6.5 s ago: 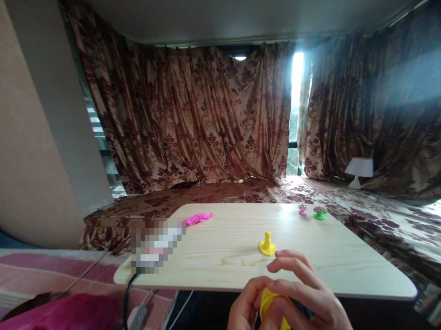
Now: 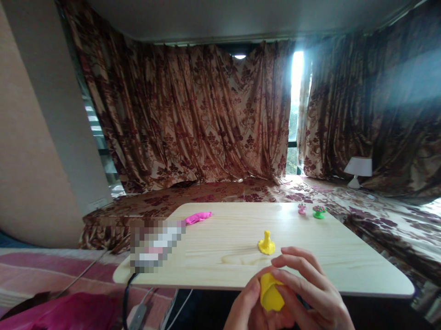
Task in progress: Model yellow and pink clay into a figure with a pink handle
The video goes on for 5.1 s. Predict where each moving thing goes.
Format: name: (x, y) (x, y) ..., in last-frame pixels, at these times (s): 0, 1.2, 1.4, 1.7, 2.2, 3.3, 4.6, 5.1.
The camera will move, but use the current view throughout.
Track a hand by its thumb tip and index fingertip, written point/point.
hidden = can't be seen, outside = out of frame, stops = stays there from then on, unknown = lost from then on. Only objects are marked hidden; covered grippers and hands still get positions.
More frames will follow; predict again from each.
yellow clay lump: (271, 292) (271, 278) (270, 281) (273, 284) (278, 287) (275, 288) (273, 292) (273, 291)
left hand: (259, 278)/(277, 269) (266, 283)/(272, 285) (267, 284)/(273, 289) (274, 291)/(277, 299) (282, 296)/(282, 306) (279, 293)/(273, 294) (268, 285)/(270, 300) (272, 294)/(269, 299)
right hand: (287, 286)/(274, 279) (287, 268)/(275, 251) (286, 270)/(274, 252) (287, 283)/(273, 251) (287, 281)/(275, 251) (290, 281)/(279, 254) (285, 280)/(276, 258) (287, 290)/(277, 258)

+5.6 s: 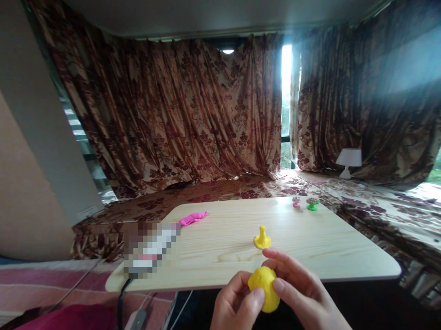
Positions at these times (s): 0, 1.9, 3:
right hand: (280, 284)/(269, 254) (276, 291)/(262, 258) (275, 274)/(262, 257)

